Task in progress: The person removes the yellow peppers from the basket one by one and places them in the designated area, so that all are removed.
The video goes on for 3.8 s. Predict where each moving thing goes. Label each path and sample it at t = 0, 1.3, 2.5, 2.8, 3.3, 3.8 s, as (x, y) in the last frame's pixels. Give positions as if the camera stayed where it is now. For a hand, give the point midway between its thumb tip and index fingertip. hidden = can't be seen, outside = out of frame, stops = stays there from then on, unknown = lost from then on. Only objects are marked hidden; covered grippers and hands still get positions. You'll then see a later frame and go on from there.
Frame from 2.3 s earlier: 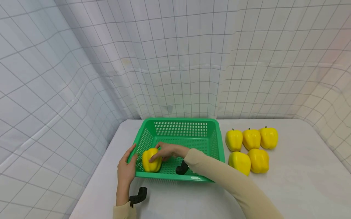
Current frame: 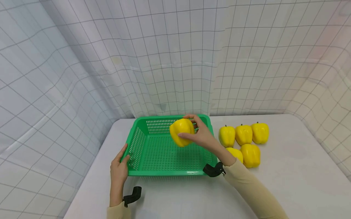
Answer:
yellow bell pepper: (182, 132) (246, 134) (271, 142) (273, 147) (271, 151) (270, 152)
right hand: (176, 126) (242, 126) (270, 137) (272, 142) (271, 147) (273, 149)

